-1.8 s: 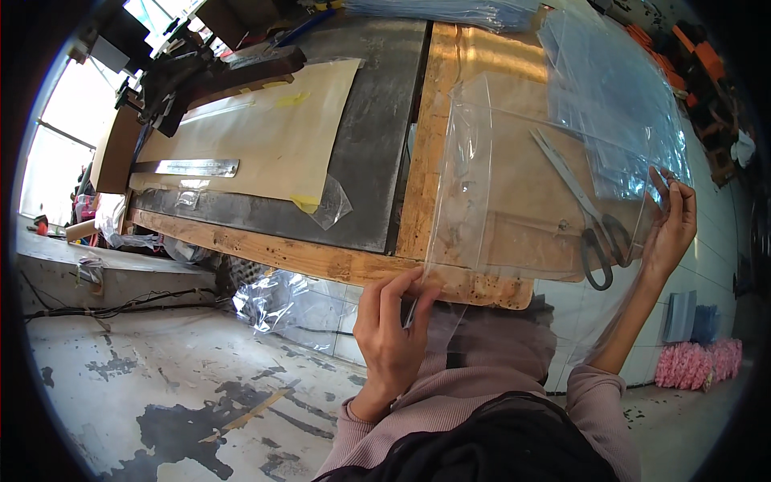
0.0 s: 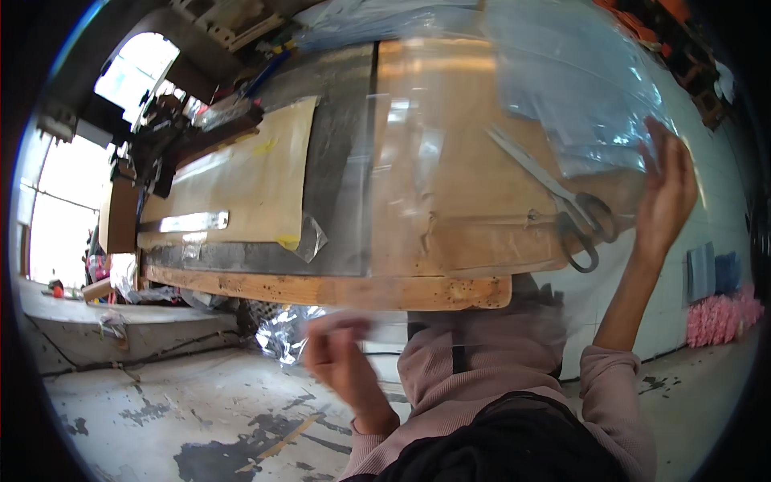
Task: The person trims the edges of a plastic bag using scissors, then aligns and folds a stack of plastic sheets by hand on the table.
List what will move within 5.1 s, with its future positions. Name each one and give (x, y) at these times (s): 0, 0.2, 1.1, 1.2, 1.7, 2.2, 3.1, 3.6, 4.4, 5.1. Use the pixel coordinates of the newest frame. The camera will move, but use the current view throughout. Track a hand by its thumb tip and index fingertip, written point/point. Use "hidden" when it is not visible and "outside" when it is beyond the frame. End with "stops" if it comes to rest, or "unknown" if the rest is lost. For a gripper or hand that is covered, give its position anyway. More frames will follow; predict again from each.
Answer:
clear plastic bag: (494, 205) (233, 218) (380, 220) (375, 223) (363, 216) (371, 225) stops
black-handled scissors: (559, 195) (559, 195) (574, 292) (567, 304) (546, 325) (537, 310) (544, 306) (556, 294) (543, 312) (541, 307)
left hand: (328, 351)/(315, 325) (151, 395)/(137, 384) (492, 312)/(509, 292) (493, 309)/(515, 289) (484, 286)/(482, 274) (514, 296)/(517, 289) (511, 299)/(530, 290) (508, 304)/(530, 296) (512, 307)/(533, 304) (510, 310)/(530, 306)
right hand: (674, 149)/(662, 130) (562, 175)/(552, 141) (581, 346)/(558, 311) (576, 352)/(557, 324) (558, 383)/(547, 351) (544, 369)/(535, 339) (559, 364)/(541, 333) (598, 352)/(550, 330) (558, 379)/(540, 334) (565, 369)/(537, 329)

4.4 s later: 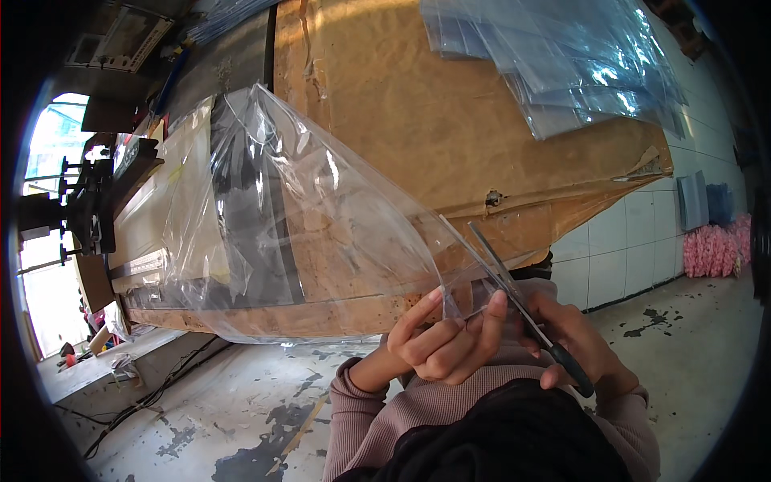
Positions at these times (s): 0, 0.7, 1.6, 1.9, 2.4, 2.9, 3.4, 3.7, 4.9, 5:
clear plastic bag: (295, 235) (298, 238) (298, 237) (298, 236) (299, 235) (304, 231) (309, 227) (298, 230) (295, 262) (295, 263)
black-handled scissors: (518, 305) (516, 302) (516, 299) (516, 296) (512, 291) (511, 288) (510, 284) (513, 301) (509, 155) (509, 155)
left hand: (479, 304)/(502, 303) (477, 306)/(500, 304) (481, 308)/(502, 309) (484, 308)/(503, 310) (489, 312)/(505, 310) (491, 313)/(511, 312) (490, 316)/(514, 315) (490, 303)/(502, 296) (461, 359)/(456, 378) (461, 358)/(455, 378)
right hand: (534, 393)/(517, 324) (541, 383)/(514, 319) (539, 382)/(510, 315) (532, 380)/(512, 313) (523, 372)/(510, 307) (523, 370)/(509, 304) (518, 370)/(508, 301) (520, 382)/(512, 304) (471, 363)/(469, 351) (470, 362)/(471, 351)

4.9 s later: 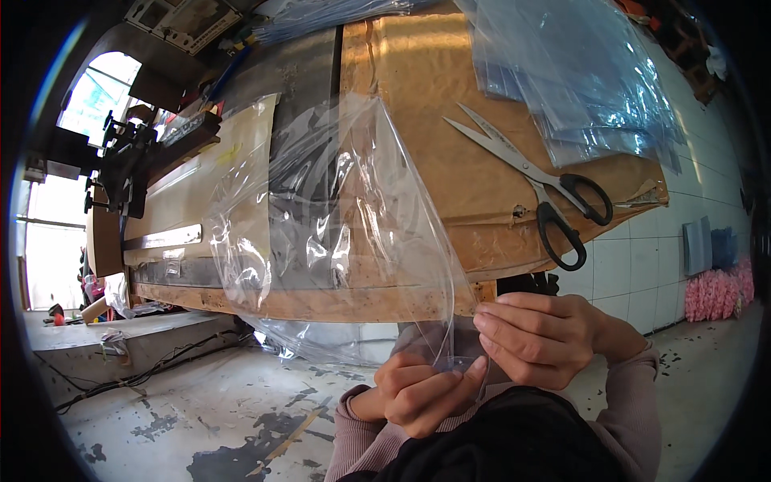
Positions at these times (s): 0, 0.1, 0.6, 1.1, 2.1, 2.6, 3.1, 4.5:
clear plastic bag: (343, 247) (343, 247) (360, 240) (373, 213) (379, 223) (383, 224) (382, 223) (357, 227)
black-handled scissors: (534, 176) (534, 176) (534, 176) (533, 171) (545, 328) (538, 304) (538, 301) (563, 238)
left hand: (480, 356)/(477, 368) (479, 355)/(476, 368) (475, 383)/(482, 390) (489, 348)/(491, 315) (517, 315)/(514, 284) (511, 313)/(520, 287) (510, 312)/(522, 287) (481, 341)/(491, 313)
right hand: (493, 350)/(492, 339) (492, 351)/(493, 339) (517, 258)/(514, 254) (571, 206)/(574, 159) (540, 382)/(531, 342) (531, 371)/(528, 322) (536, 373)/(528, 318) (553, 309)/(574, 245)

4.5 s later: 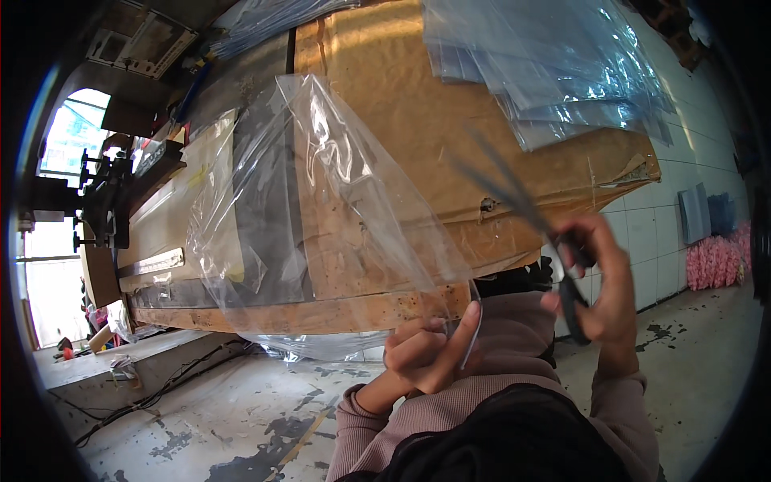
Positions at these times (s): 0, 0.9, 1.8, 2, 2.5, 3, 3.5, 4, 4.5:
clear plastic bag: (325, 235) (314, 245) (324, 248) (326, 244) (308, 246) (345, 226) stops
black-handled scissors: (542, 229) (497, 152) (499, 155) (507, 161) (577, 237) (521, 302) (519, 295) stops
left hand: (466, 340)/(471, 313) (454, 369)/(459, 355) (482, 351)/(464, 311) (479, 351)/(467, 313) (444, 328)/(450, 285) (471, 353)/(509, 312) (476, 352)/(509, 311) (480, 346)/(504, 315) (452, 365)/(498, 322)
right hand: (537, 304)/(557, 234) (470, 330)/(464, 328) (527, 187)/(520, 148) (545, 219)/(534, 162) (559, 296)/(561, 231) (515, 360)/(515, 315) (513, 356)/(511, 314) (508, 355)/(508, 309) (508, 361)/(502, 307)

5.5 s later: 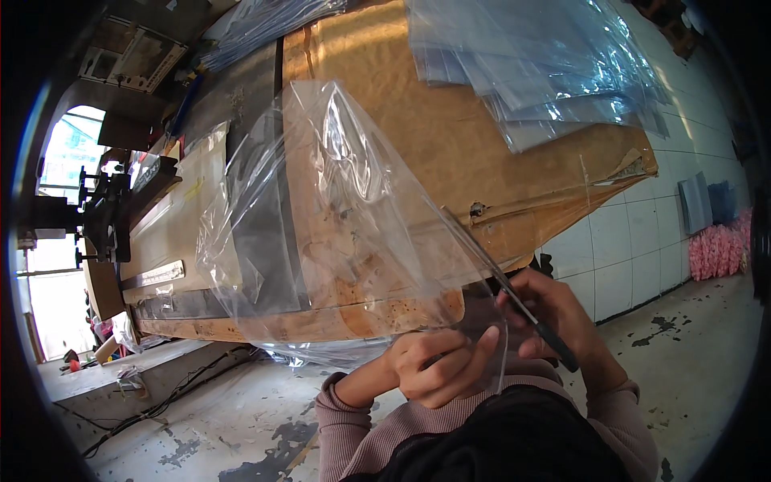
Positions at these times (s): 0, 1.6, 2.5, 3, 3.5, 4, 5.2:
clear plastic bag: (337, 241) (347, 258) (370, 241) (364, 250) (395, 248) (434, 229) (522, 18)
black-handled scissors: (510, 290) (471, 161) stops
left hand: (442, 373)/(485, 336) (475, 388)/(492, 409) (485, 394)/(501, 412) (458, 402)/(502, 409) (494, 410)/(508, 413) (513, 393)/(528, 373) (513, 167)/(538, 98)
right hand: (508, 357)/(504, 303) (496, 220)/(494, 206) unknown

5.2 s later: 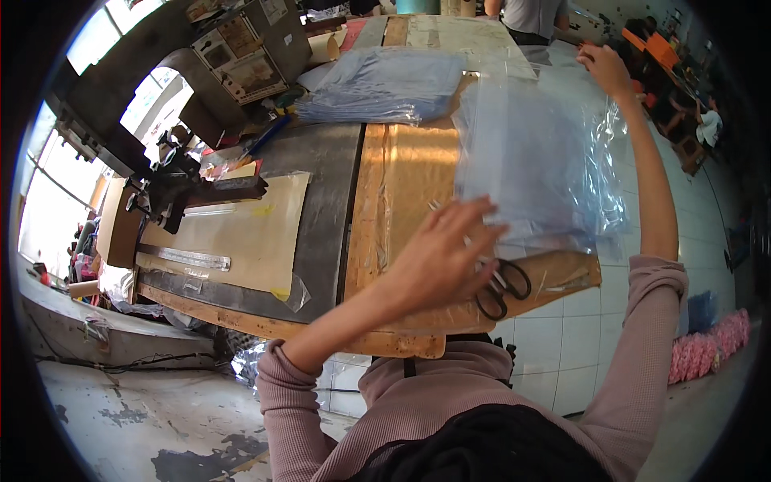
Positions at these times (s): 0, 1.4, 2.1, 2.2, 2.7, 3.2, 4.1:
stack of bluish plastic sheets: (538, 169) (534, 169) (538, 184) (536, 175) (442, 48) (439, 76) (522, 125)
left hand: (492, 268)/(516, 233) (487, 162)/(452, 132) (496, 145)/(496, 150) (486, 142)/(482, 143) (333, 65)/(330, 52) (355, 91)/(344, 75) (434, 36)/(427, 55)
right hand: (578, 56)/(584, 53) (604, 181)/(597, 185) (611, 196)/(603, 191) (606, 190)/(601, 180) (559, 91)/(554, 64) (517, 119)/(523, 89) (639, 106)/(622, 106)

